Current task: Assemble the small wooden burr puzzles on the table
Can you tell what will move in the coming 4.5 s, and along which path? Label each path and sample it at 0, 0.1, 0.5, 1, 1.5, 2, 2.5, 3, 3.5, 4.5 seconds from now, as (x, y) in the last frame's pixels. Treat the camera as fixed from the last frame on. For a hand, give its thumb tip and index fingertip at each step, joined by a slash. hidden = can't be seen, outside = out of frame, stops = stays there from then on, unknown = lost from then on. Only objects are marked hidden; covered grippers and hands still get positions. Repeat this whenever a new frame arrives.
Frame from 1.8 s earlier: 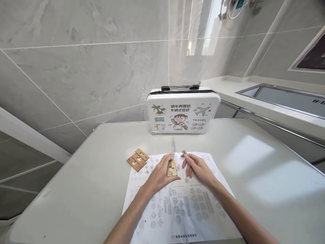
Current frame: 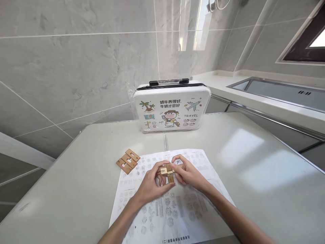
light notched wooden block: (167, 170) (167, 170) (167, 167) (164, 167) (151, 154) (158, 157) (159, 161) (161, 162) (162, 169) hidden
light notched wooden block: (169, 169) (169, 169) (168, 167) (167, 165) (152, 156) (159, 160) (162, 163) (165, 165) (165, 166) hidden
light notched wooden block: (171, 179) (171, 179) (171, 179) (171, 179) (165, 167) (169, 165) (168, 165) (167, 164) (166, 170) hidden
left hand: (174, 184)/(170, 164) (175, 184)/(171, 165) (174, 182)/(169, 163) (175, 182)/(168, 163) (159, 160)/(150, 153) (166, 166)/(159, 157) (169, 171)/(165, 162) (171, 174)/(165, 161) (170, 178)/(165, 159) (137, 159)/(127, 151)
right hand: (170, 164)/(172, 165) (172, 162)/(172, 166) (171, 165)/(172, 170) (170, 161)/(171, 169) (168, 173)/(166, 162) (172, 171)/(166, 156) (171, 170)/(164, 159) (170, 172)/(166, 157) (169, 164)/(173, 173) unknown

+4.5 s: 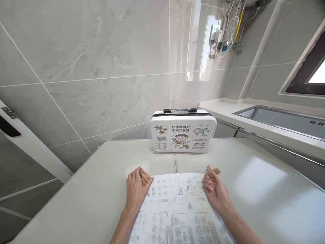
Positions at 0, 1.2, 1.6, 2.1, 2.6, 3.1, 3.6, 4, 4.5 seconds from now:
flat wooden slat with C-shaped notch: hidden hidden hidden (164, 195) (164, 183) (174, 192) (176, 196) (179, 190) (181, 191)
flat wooden slat with C-shaped notch: hidden (161, 184) (173, 200) (174, 198) (174, 198) (174, 198) (174, 198) (174, 198) (177, 191)
flat wooden slat with oval slot: (145, 176) (165, 182) (181, 198) (182, 198) (183, 188) (183, 185) (177, 196) (180, 190) (176, 194)
left hand: (151, 177)/(142, 167) (168, 190)/(161, 171) (188, 224)/(182, 183) (168, 211)/(169, 179) (165, 187)/(163, 188) (173, 190)/(175, 202) (174, 193)/(175, 204) (173, 191)/(174, 200) (174, 192)/(177, 202)

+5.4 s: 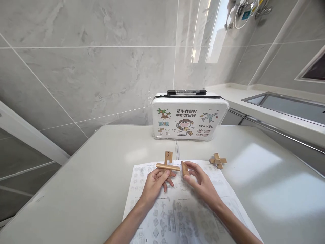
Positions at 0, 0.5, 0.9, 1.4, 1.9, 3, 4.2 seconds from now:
flat wooden slat with C-shaped notch: (168, 161) (171, 163) (177, 170) (180, 175) (182, 178) (204, 154) (205, 154)
flat wooden slat with C-shaped notch: (185, 169) (184, 172) (183, 178) (183, 183) (183, 178) (204, 154) (205, 154)
flat wooden slat with oval slot: (168, 167) (171, 170) (175, 176) (180, 181) (180, 179) (204, 154) (205, 154)
left hand: (170, 170)/(173, 172) (174, 172)/(175, 172) (179, 180)/(177, 198) (183, 188)/(184, 200) (179, 182)/(174, 198) (177, 172)/(172, 184) (158, 170)/(155, 180)
right hand: (185, 175)/(184, 164) (184, 179)/(181, 162) (182, 189)/(179, 164) (182, 196)/(177, 168) (189, 170)/(179, 169) (204, 157)/(204, 158) (205, 159)/(200, 167)

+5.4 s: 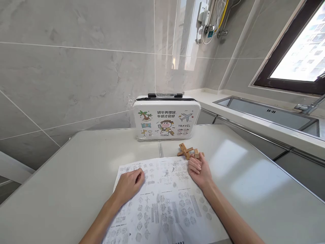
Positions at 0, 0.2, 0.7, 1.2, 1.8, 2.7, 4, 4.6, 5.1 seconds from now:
light notched wooden block: (196, 154) (198, 154) (202, 151) (163, 184) (157, 181) (159, 187) (161, 181) (160, 183) (161, 179)
light notched wooden block: hidden hidden (202, 151) (163, 184) (158, 181) (160, 187) (161, 181) (161, 183) (160, 180)
light notched wooden block: hidden hidden (201, 151) (163, 184) (157, 181) (157, 187) (157, 181) (155, 182) (151, 178)
left hand: (143, 174)/(138, 182) (143, 174)/(138, 182) (144, 174)/(138, 183) (166, 202)/(163, 170) (166, 193)/(158, 172) (167, 199)/(160, 177) (167, 193)/(159, 171) (167, 193)/(162, 174) (163, 188)/(158, 171)
right hand: (198, 152)/(197, 156) (197, 153)/(198, 156) (196, 152)/(190, 158) (164, 193)/(172, 198) (166, 178)/(165, 183) (165, 183)/(165, 192) (167, 176)/(165, 182) (165, 181)/(161, 178) (166, 178)/(164, 176)

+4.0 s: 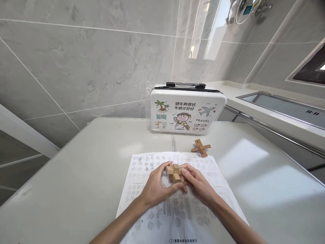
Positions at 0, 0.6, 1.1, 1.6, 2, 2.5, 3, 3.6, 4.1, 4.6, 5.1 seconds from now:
light notched wooden block: (175, 173) (174, 174) (175, 170) (180, 164) (180, 164) (174, 166) (177, 167) (172, 173) (165, 156) (158, 157) (152, 157)
light notched wooden block: (175, 173) (175, 174) (174, 172) (180, 167) (180, 168) (176, 169) (165, 169) (168, 172) hidden hidden hidden
light notched wooden block: (174, 173) (173, 173) (169, 169) (148, 156) stops
left hand: (181, 186)/(173, 162) (182, 186)/(175, 165) (177, 180)/(172, 163) (152, 160)/(148, 150) (152, 163)/(151, 149) (176, 175)/(174, 184) (166, 173)/(159, 181) (171, 178)/(174, 165) (164, 167)/(168, 154) (158, 159)/(157, 158) (156, 158)/(154, 152)
right hand: (182, 169)/(179, 174) (179, 173)/(174, 170) (181, 170)/(177, 168) (186, 163)/(181, 163) (185, 163)/(180, 164) (178, 172)/(177, 168) (178, 173)/(184, 176) (177, 173)/(174, 172) (179, 172)/(176, 173) (180, 172)/(176, 174) (191, 159)/(190, 156)

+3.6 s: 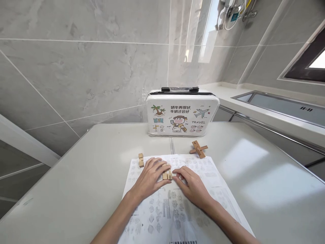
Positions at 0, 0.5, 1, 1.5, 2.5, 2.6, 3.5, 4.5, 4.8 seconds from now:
light notched wooden block: (170, 176) (163, 159) (156, 160) (150, 161) (148, 159) stops
light notched wooden block: (166, 176) hidden hidden hidden (143, 162) stops
flat wooden slat with C-shaped notch: (199, 150) (199, 150) (199, 150) (199, 150) (175, 168) (173, 172) (168, 171) hidden hidden
flat wooden slat with C-shaped notch: (199, 150) (199, 150) (199, 150) (199, 150) (176, 172) (173, 177) (180, 169) (177, 175) (176, 179)
flat wooden slat with oval slot: (199, 150) (199, 150) (199, 150) (199, 150) (175, 174) (173, 178) (173, 165) (173, 175) (171, 178)
left hand: (170, 181)/(173, 168) (163, 170)/(166, 157) (157, 163)/(156, 162) (155, 162)/(153, 156) (176, 185)/(167, 157) (178, 192)/(170, 159) (173, 178)/(173, 174) (173, 193)/(168, 158) (177, 198)/(170, 161)
right hand: (176, 176)/(173, 175) (178, 175)/(175, 176) (179, 175)/(175, 176) (188, 161)/(188, 159) (185, 168)/(181, 173) (183, 171)/(181, 176) (184, 167)/(183, 167) (184, 172)/(183, 173) (182, 175)/(182, 176)

